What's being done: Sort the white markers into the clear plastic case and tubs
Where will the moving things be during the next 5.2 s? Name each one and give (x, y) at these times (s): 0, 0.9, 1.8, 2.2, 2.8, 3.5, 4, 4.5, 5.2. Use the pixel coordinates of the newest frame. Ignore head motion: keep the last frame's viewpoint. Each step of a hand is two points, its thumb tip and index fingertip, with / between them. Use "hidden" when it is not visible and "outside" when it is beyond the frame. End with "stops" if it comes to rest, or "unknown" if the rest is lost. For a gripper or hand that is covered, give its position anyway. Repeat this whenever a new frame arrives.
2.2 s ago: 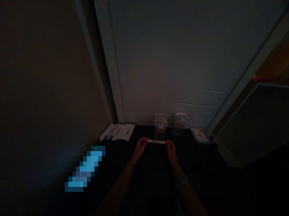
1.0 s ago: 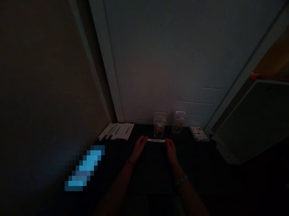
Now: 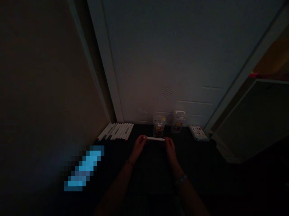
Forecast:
right hand: (167, 140)/(165, 139) (167, 140)/(166, 139) (161, 142)/(164, 139) (163, 141)/(164, 138) stops

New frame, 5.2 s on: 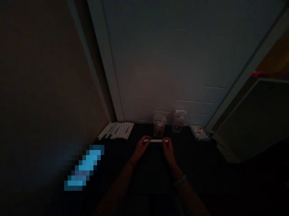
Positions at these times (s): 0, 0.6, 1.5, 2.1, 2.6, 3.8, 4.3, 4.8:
left hand: (150, 140)/(152, 138) (150, 141)/(152, 139) (150, 141)/(152, 139) (149, 138)/(150, 138) (149, 137)/(150, 138) (146, 137)/(146, 136) stops

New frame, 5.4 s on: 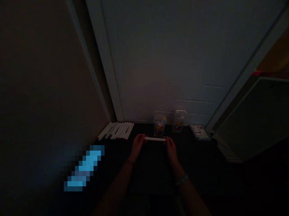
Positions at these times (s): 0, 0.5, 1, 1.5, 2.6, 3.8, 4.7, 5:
white marker with pink ends: (155, 139) (156, 139) (155, 139) (156, 138) (147, 139) (157, 148) (158, 148) (157, 145)
left hand: (145, 136)/(145, 136) (147, 137)/(147, 136) (147, 137)/(148, 137) (148, 138)/(148, 136) (139, 133)/(141, 130) (161, 151)/(159, 148) (161, 151)/(162, 148) (159, 150)/(162, 147)
right hand: (168, 138)/(164, 138) (168, 139)/(165, 138) (166, 139)/(164, 137) (169, 139)/(166, 137) (156, 146)/(154, 143) (157, 147)/(154, 143) (155, 147)/(154, 141) (159, 143)/(159, 138)

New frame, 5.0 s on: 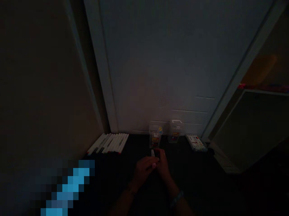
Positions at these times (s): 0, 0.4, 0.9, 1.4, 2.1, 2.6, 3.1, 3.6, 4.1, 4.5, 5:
white marker with pink ends: (154, 158) (156, 158) (160, 153) (157, 155) (157, 156) (156, 157) (155, 156) (156, 156) (161, 152) (158, 151) (156, 150)
left hand: (155, 165)/(159, 160) (158, 170)/(163, 166) (156, 161)/(158, 150) (154, 160)/(156, 154) (152, 161)/(155, 156) (152, 161)/(155, 158) (152, 161)/(155, 156) (153, 161)/(155, 155) (154, 159)/(156, 154) (149, 152)/(150, 149) (145, 149)/(148, 149)
right hand: (155, 156)/(156, 149) (157, 151)/(155, 158) (163, 150)/(160, 148) (156, 158)/(155, 152) (152, 159)/(152, 156) (152, 160)/(151, 153) (152, 159)/(150, 153) (152, 159)/(151, 156) (167, 149)/(167, 146) (174, 149)/(168, 149) (169, 150)/(167, 148)

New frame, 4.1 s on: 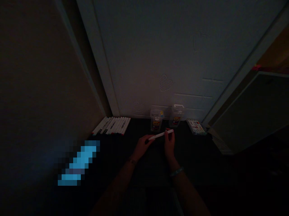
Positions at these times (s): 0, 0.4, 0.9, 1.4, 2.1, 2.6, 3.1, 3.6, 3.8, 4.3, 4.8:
white marker with pink ends: (161, 134) (158, 133) (156, 133) (154, 134) stops
left hand: (154, 140)/(156, 136) (149, 134)/(150, 132) (145, 132)/(149, 132) (145, 132)/(146, 129) (143, 132)/(145, 129) (148, 134)/(149, 133) (149, 135)/(149, 134) (148, 134)/(149, 134) (147, 133)/(148, 132) (146, 133)/(146, 136) (145, 133)/(146, 136)
right hand: (167, 132)/(167, 129) (174, 132)/(168, 132) (169, 133)/(167, 131) (167, 133)/(166, 132) (166, 133)/(165, 131) unknown

